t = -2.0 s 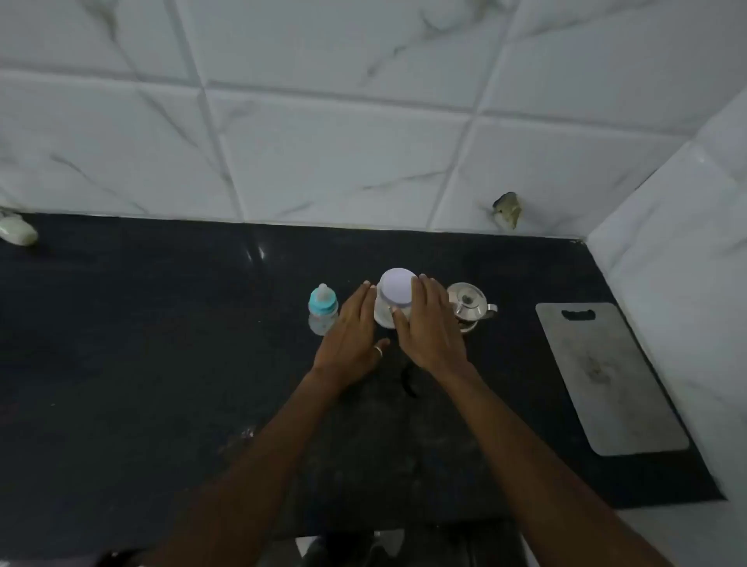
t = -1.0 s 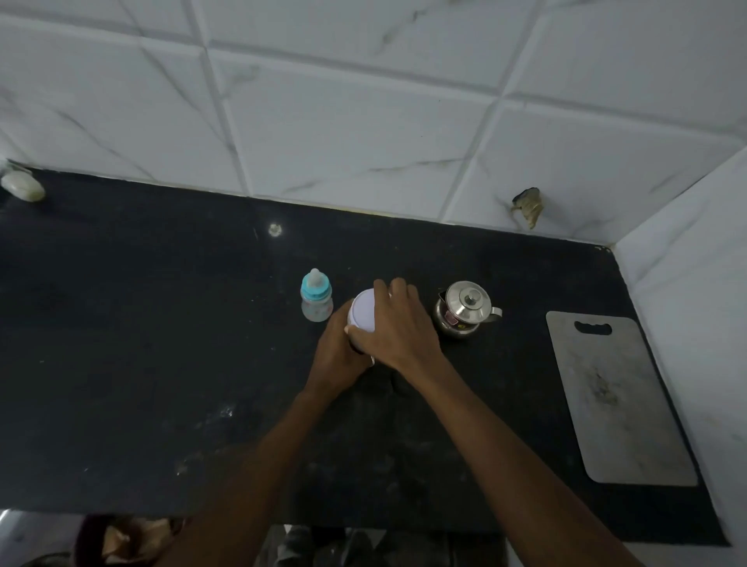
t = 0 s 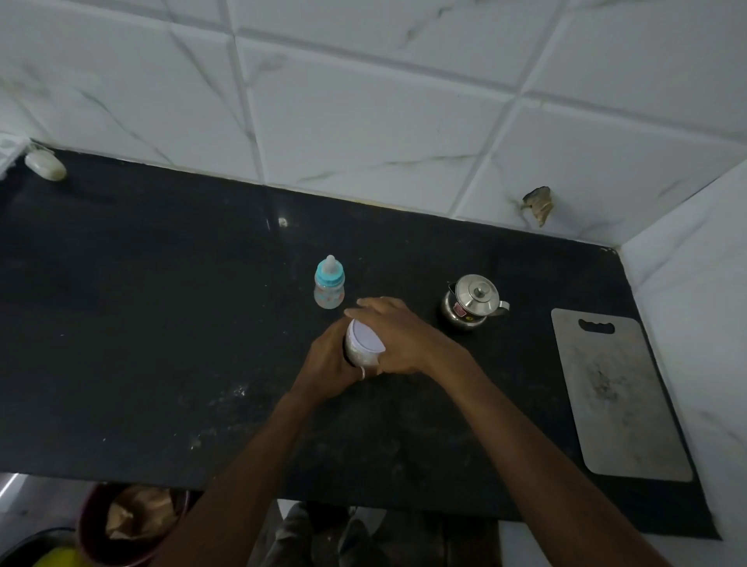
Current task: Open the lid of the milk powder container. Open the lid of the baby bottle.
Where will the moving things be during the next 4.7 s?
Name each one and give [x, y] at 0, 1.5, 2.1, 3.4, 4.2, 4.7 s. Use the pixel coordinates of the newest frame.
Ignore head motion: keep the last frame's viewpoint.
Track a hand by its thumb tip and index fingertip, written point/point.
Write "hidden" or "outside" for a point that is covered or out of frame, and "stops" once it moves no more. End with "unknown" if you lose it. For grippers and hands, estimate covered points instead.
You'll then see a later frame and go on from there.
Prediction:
clear milk powder jar: [361, 353] [358, 351] [367, 342] [381, 343] stops
lavender jar lid: [366, 336] [361, 329] [392, 316] [436, 365] stops
clear baby bottle: [329, 296] [329, 296] [329, 296] [329, 296] [321, 291] [304, 300]
blue bottle cap with nipple: [329, 272] [329, 272] [329, 272] [329, 272] [323, 270] [305, 283]
left hand: [372, 373]/[358, 321] [379, 371]/[363, 319] [380, 375]/[367, 318] [356, 366]/[324, 316] [340, 294]/[331, 270] [317, 308]/[315, 287]
right hand: [376, 362]/[351, 305] [336, 340]/[369, 298] [389, 345]/[382, 293] [412, 334]/[442, 301] [312, 277]/[330, 253] [303, 297]/[300, 265]

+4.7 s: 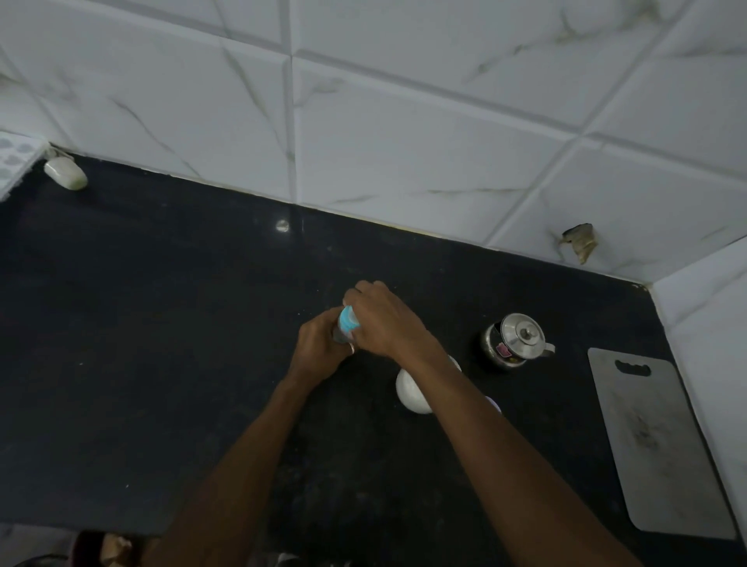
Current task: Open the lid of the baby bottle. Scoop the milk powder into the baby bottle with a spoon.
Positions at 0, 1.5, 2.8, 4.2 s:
blue bottle cap with nipple: [349, 319] [343, 317] [377, 306] [383, 309]
right hand: [347, 335]/[344, 300] [344, 322]/[345, 299] [374, 322]/[369, 286] [474, 382]/[476, 376]

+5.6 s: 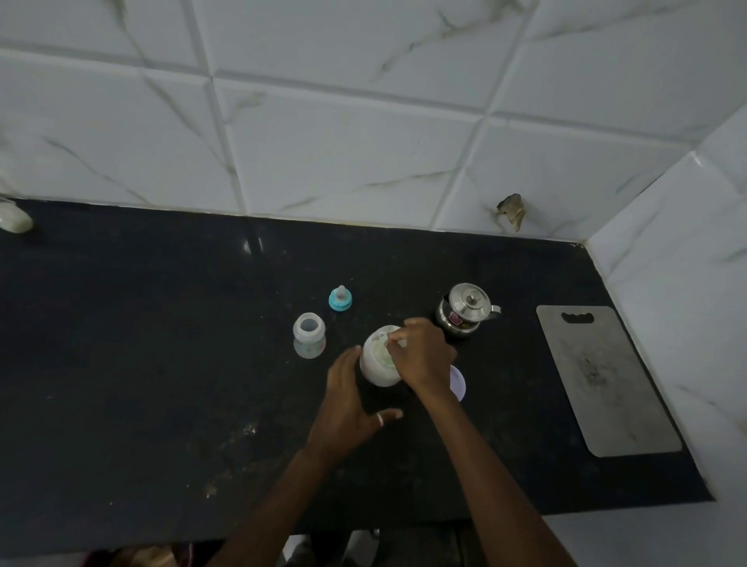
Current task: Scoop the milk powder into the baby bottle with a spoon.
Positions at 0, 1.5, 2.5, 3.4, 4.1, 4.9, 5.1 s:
pale green measuring spoon: [386, 347] [395, 347] [402, 335] [409, 335] [409, 329] [378, 312] [376, 315]
left hand: [402, 415]/[359, 346] [393, 374]/[374, 319] [403, 364]/[381, 325] [405, 369]/[381, 322] [406, 366]/[374, 321] [327, 350]/[276, 315] [333, 349]/[292, 314]
right hand: [391, 340]/[386, 338] [398, 350]/[394, 357] [426, 342]/[427, 334] [430, 339]/[430, 331] [434, 336]/[437, 330] [403, 323]/[407, 317] [401, 326]/[404, 321]

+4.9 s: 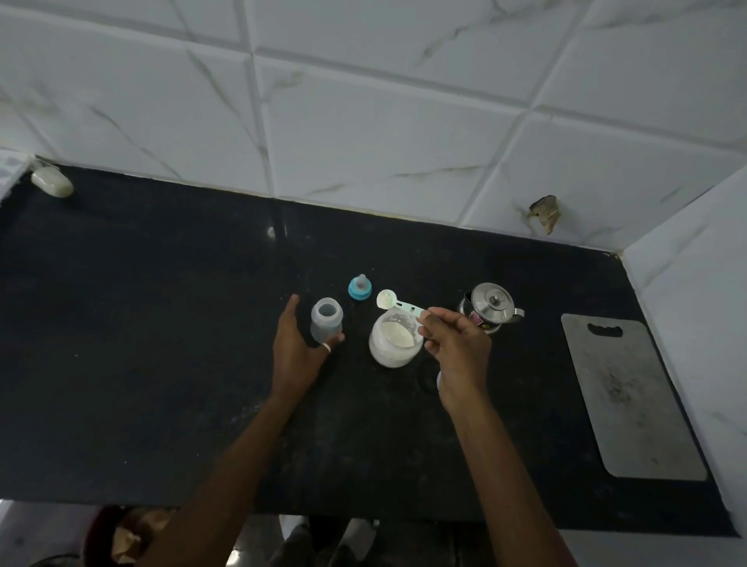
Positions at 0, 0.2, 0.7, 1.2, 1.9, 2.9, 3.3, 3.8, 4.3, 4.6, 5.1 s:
clear baby bottle: [327, 320] [326, 321] [330, 303] [339, 283] [348, 271] [355, 270] [356, 270] [362, 273] [352, 283] [344, 290] [345, 289]
pale green measuring spoon: [398, 304] [396, 307] [375, 289] [366, 262] [369, 259] [375, 257] [379, 252] [421, 259] [404, 328] [397, 330] [397, 333]
left hand: [343, 338]/[295, 298] [349, 338]/[311, 299] [351, 319]/[335, 288] [364, 299]/[339, 259] [377, 283]/[347, 246] [379, 283]/[350, 245] [380, 284]/[354, 246] [384, 291]/[358, 252] [373, 300]/[348, 261] [365, 308]/[339, 270] [366, 305]/[338, 268]
right hand: [423, 317]/[427, 312] [420, 320]/[423, 315] [398, 305]/[403, 299] [395, 275]/[394, 268] [396, 281]/[393, 273] [403, 279]/[397, 269] [408, 275]/[404, 265] [446, 286]/[447, 280] [419, 326]/[410, 326] [411, 330]/[403, 325] [423, 338]/[411, 337]

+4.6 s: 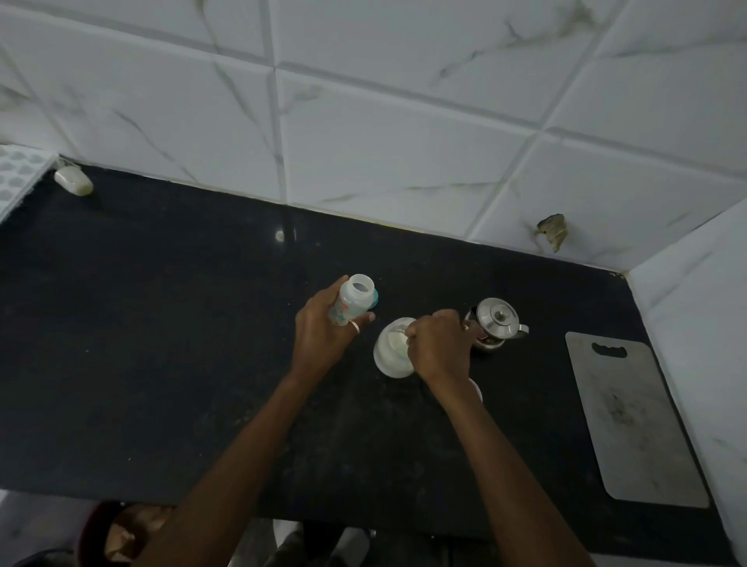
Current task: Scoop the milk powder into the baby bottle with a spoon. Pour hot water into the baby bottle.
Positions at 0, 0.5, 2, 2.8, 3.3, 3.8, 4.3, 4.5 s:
clear milk powder jar: [396, 348] [396, 348] [427, 309] stops
clear baby bottle: [353, 299] [353, 298] [337, 307] [376, 304] [392, 318] [401, 328] stops
pale green measuring spoon: [402, 340] [402, 343] [440, 304] stops
left hand: [372, 317]/[348, 279] [373, 315]/[347, 277] [358, 324]/[339, 289] [397, 321]/[381, 288] [410, 336]/[395, 298] [416, 345]/[403, 313] stops
right hand: [416, 341]/[408, 336] [427, 350]/[416, 349] [409, 321]/[455, 294] [541, 313]/[538, 310] [533, 326]/[526, 326] [522, 327]/[513, 334] [513, 333]/[503, 349] [524, 331]/[510, 341]

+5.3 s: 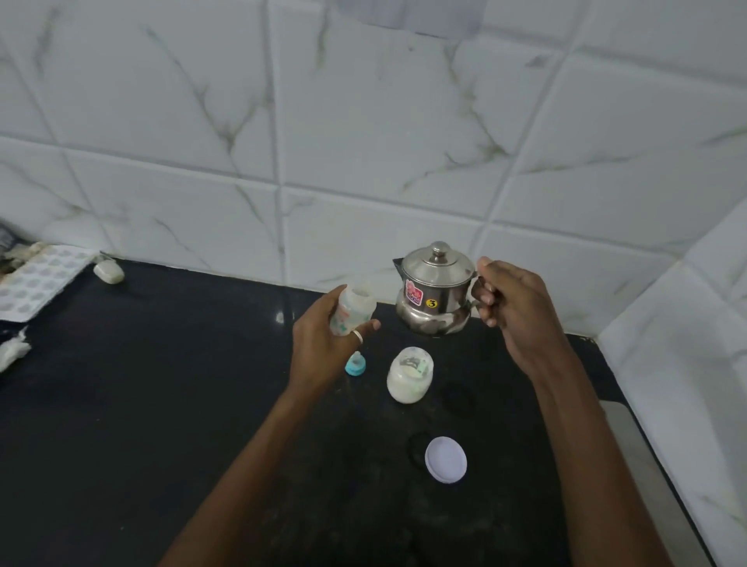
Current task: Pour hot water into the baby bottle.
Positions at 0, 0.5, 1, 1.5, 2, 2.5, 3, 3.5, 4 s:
clear baby bottle: [353, 311] [324, 306] [330, 305] [340, 305] [344, 308] stops
small steel kettle: [435, 291] [386, 292] [393, 285] [402, 281] [403, 277] [402, 272] [408, 265] stops
left hand: [376, 325]/[358, 292] [347, 318]/[321, 282] [352, 317]/[327, 282] [362, 318]/[336, 284] [367, 319]/[342, 284] stops
right hand: [481, 260]/[489, 292] [418, 249]/[429, 277] [412, 235]/[424, 262] [409, 229]/[435, 257] [398, 225]/[427, 248] [397, 223]/[422, 244] [401, 213]/[430, 227] [400, 208]/[429, 221] [398, 211]/[427, 221]

